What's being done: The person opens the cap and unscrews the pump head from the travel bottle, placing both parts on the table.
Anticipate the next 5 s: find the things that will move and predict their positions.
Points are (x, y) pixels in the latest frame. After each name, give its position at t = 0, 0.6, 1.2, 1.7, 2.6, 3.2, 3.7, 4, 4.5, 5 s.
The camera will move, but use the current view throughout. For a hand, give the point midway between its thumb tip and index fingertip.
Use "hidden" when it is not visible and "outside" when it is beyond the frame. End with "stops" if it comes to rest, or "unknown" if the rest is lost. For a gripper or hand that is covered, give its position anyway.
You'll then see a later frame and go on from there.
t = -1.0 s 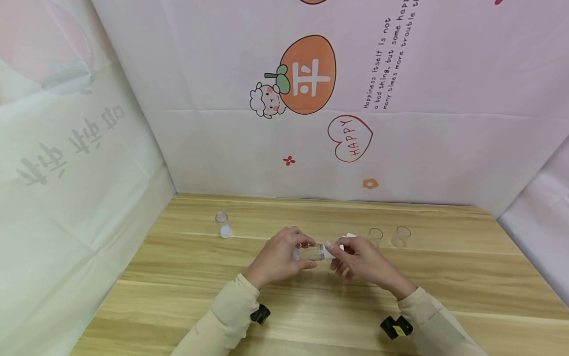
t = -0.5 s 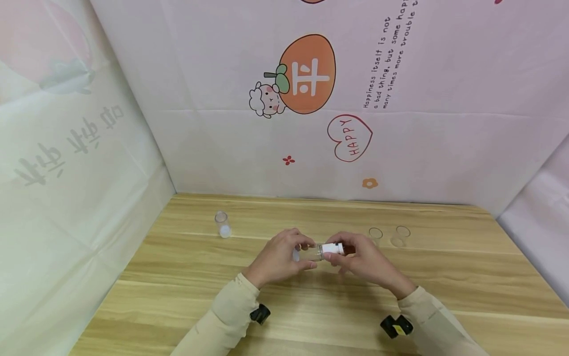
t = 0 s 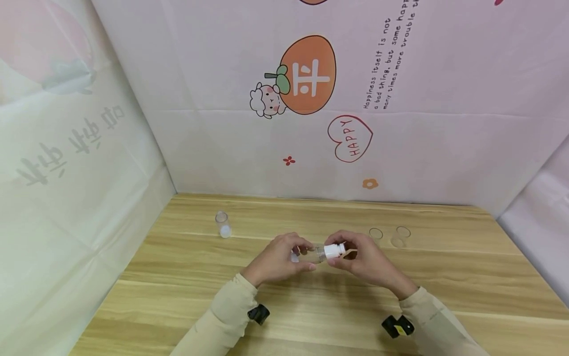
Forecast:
clear travel bottle: (308, 255) (300, 255) (296, 255) (294, 255) (292, 253) (292, 253) (290, 251) (288, 249) (285, 246) (274, 234)
white pump head: (334, 251) (339, 248) (337, 245) (330, 240) (319, 238) stops
left hand: (320, 259) (313, 259) (307, 258) (306, 258) (304, 257) (304, 256) (301, 254) (299, 251) (296, 248) (284, 235)
right hand: (332, 255) (337, 252) (337, 247) (331, 243) (320, 239) stops

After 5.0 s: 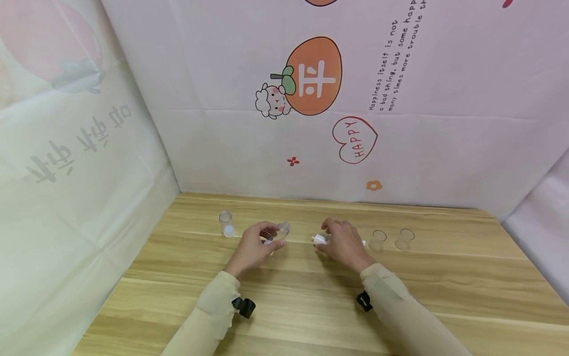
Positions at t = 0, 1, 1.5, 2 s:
clear travel bottle: (277, 234) (260, 229) stops
left hand: (288, 235) (268, 224) stops
right hand: (325, 238) (336, 248) (339, 250) (344, 251)

